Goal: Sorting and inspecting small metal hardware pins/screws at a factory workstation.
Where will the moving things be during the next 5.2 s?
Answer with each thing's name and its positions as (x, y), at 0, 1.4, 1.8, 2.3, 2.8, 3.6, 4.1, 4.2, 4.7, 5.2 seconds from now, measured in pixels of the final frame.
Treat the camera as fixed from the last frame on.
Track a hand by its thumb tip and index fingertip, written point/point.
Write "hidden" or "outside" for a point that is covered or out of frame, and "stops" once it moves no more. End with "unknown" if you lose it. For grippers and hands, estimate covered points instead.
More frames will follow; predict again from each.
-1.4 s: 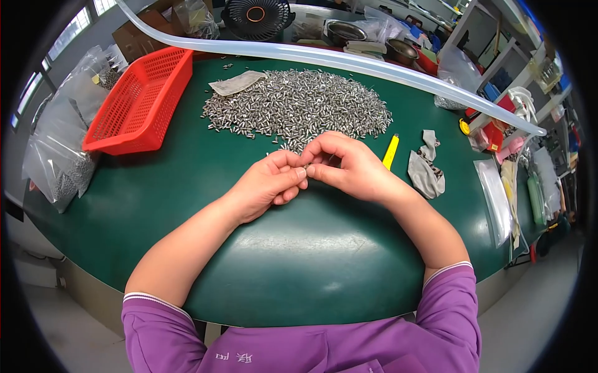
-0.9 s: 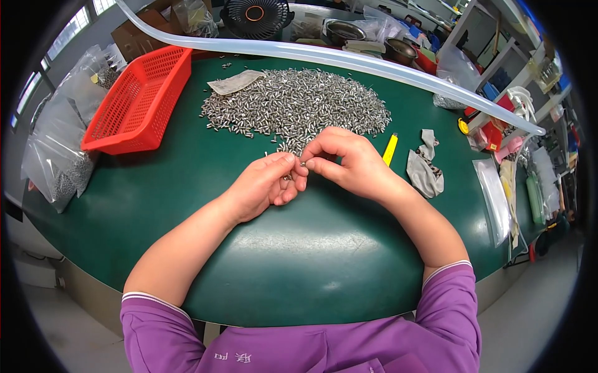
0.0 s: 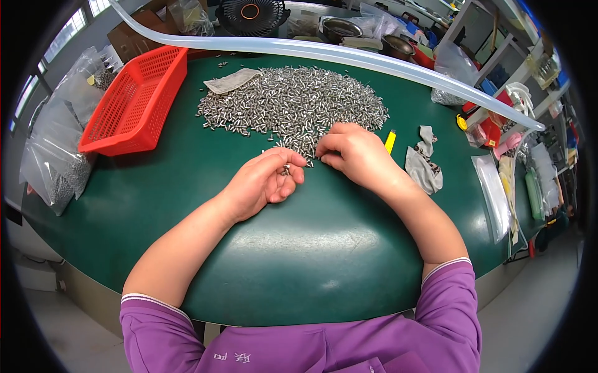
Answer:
handful of small metal pins: (286, 170) (297, 162) (299, 165) (296, 163) (284, 169) (299, 163) (298, 162) (297, 162) (297, 162) (293, 157)
left hand: (287, 154)/(301, 164) (290, 152)/(296, 165) (296, 162)/(302, 166) (294, 159)/(302, 165) (284, 151)/(298, 157) (296, 164)/(299, 160) (294, 159)/(299, 160) (294, 159)/(298, 160) (293, 160)/(298, 161) (290, 154)/(295, 159)
right hand: (329, 157)/(328, 152) (306, 160)/(305, 156) (314, 155)/(310, 149) (319, 157)/(312, 150) (326, 156)/(324, 151) (304, 159)/(300, 157) (306, 158)/(303, 152) (306, 160)/(303, 154) (307, 162)/(307, 155) (341, 122)/(347, 121)

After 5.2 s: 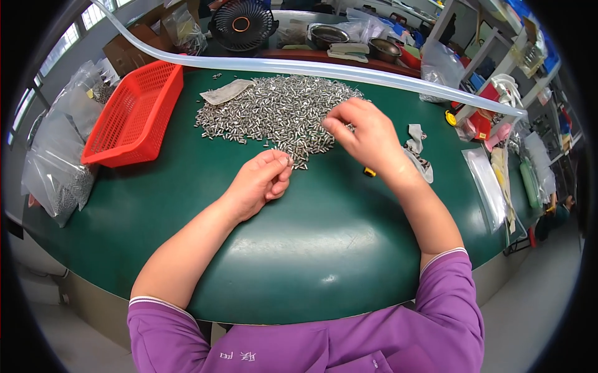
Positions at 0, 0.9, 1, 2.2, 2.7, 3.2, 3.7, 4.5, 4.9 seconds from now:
yellow utility knife: (370, 172) (422, 288) (420, 290) (386, 288) (412, 257) (422, 232) stops
handful of small metal pins: (289, 160) (322, 261) (324, 263) (367, 270) (351, 264) hidden hidden hidden hidden
left hand: (286, 158)/(291, 162) (317, 263)/(313, 257) (321, 264)/(316, 257) (364, 272)/(358, 269) (366, 268)/(363, 265) (390, 263)/(383, 273) (392, 267)/(387, 278) (371, 244)/(372, 242) (223, 121)/(226, 110)
right hand: (332, 126)/(338, 124) (422, 308)/(424, 281) (420, 309)/(423, 282) (388, 319)/(395, 287) (415, 295)/(420, 270) (393, 280)/(401, 272) (395, 274)/(395, 268) (396, 275)/(395, 264) (391, 277)/(390, 268)

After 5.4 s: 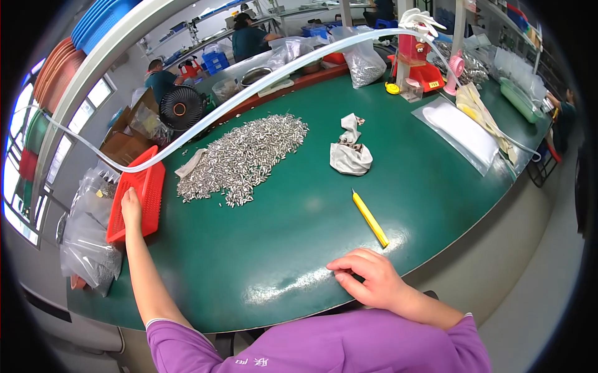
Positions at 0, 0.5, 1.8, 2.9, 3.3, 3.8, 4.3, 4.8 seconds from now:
left hand: (130, 187)/(131, 188) (149, 182)/(142, 173) (452, 247)/(464, 220) (452, 244)/(470, 219) (451, 243)/(468, 216) (455, 247)/(461, 227) (455, 251)/(460, 229) (453, 245)/(471, 219)
right hand: (342, 275)/(335, 267) (331, 281)/(327, 270) (462, 185)/(459, 181) (439, 169)/(436, 169) (451, 197)/(449, 198) (438, 210)/(435, 211) (443, 229)/(442, 230) (478, 227)/(480, 225)

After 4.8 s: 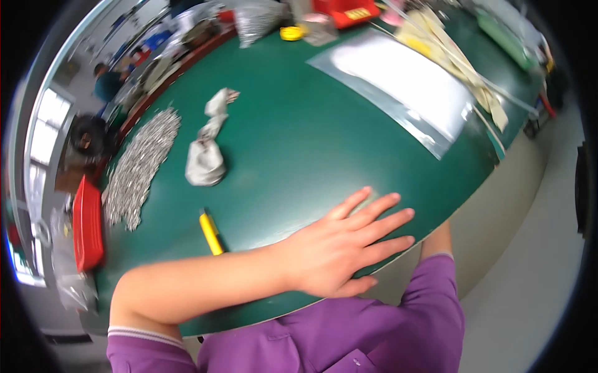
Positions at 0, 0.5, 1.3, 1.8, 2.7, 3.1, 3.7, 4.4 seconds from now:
white printed form card: hidden (540, 206) (127, 214) (128, 208) (127, 208) (143, 235) (136, 221) (144, 214)
cream printed form card: hidden hidden (140, 226) (144, 191) (141, 187) (125, 212) (120, 205) (108, 212)
left hand: (368, 279)/(407, 239) (392, 267)/(410, 222) (125, 226)/(128, 219) (123, 223)/(127, 217) (123, 226)/(126, 221) (130, 240)/(132, 238) (127, 231)/(131, 231) (110, 228)/(109, 216)
right hand: (454, 198)/(457, 194) (526, 224)/(530, 216) (128, 204)/(135, 202) (146, 176)/(150, 177) (148, 171)/(149, 169) (143, 202)/(142, 197) (145, 214)/(145, 204) (147, 201)/(146, 196)

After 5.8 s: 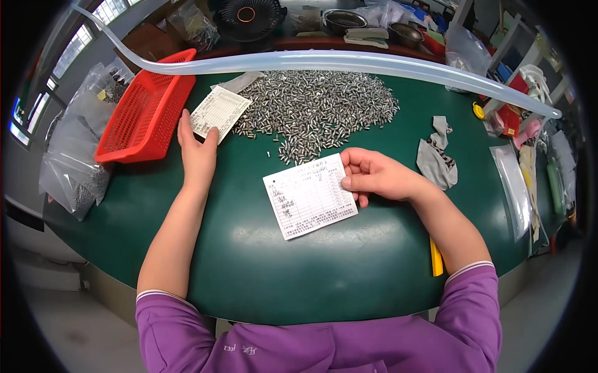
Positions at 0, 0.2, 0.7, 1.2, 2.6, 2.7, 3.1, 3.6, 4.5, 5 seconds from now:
white printed form card: (310, 196) (309, 191) (315, 155) (303, 176) (306, 184) (305, 186) (304, 184) (303, 181) (476, 68) (470, 80)
left hand: (211, 126)/(186, 112) (214, 132)/(193, 111) (275, 169)/(271, 164) (268, 166)/(260, 170) (284, 181)/(297, 184) (284, 180)/(297, 185) (285, 180)/(297, 186) (283, 174)/(295, 173) (275, 168)/(295, 171) (284, 175)/(299, 175)
right hand: (342, 183)/(334, 176) (342, 179)/(332, 172) (349, 151)/(345, 142) (343, 186)/(336, 178) (338, 177)/(326, 158) (338, 178)/(323, 159) (338, 179)/(322, 162) (333, 181)/(327, 173) (476, 86)/(483, 80) (462, 104)/(467, 101)

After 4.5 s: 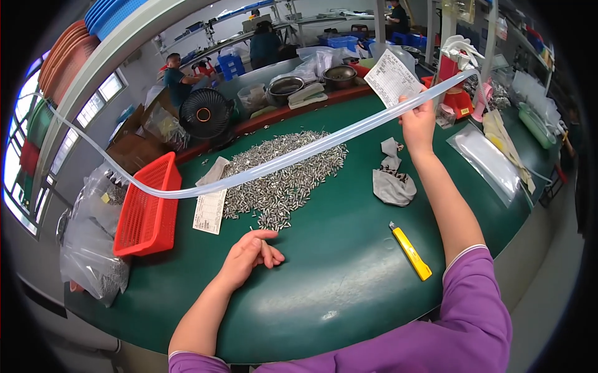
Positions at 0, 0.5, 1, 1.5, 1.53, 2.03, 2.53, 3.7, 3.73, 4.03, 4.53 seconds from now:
white printed form card: (395, 81) (401, 92) (430, 77) (437, 77) (436, 78) (435, 75) (432, 75) (422, 77) (422, 77) (419, 78) (415, 81)
left hand: (258, 236)/(276, 234) (266, 240)/(280, 237) (267, 242)/(280, 236) (268, 244)/(280, 238) (269, 245)/(280, 239) (274, 254)/(278, 228) stops
right hand: (402, 97)/(407, 87) (403, 118)/(408, 112) (421, 97)/(437, 80) (428, 99)/(443, 81) (428, 99)/(443, 81) (427, 94)/(443, 77) (424, 94)/(440, 78) (416, 98)/(431, 80) (416, 98)/(431, 81) (413, 100)/(427, 81) (411, 100)/(421, 84)

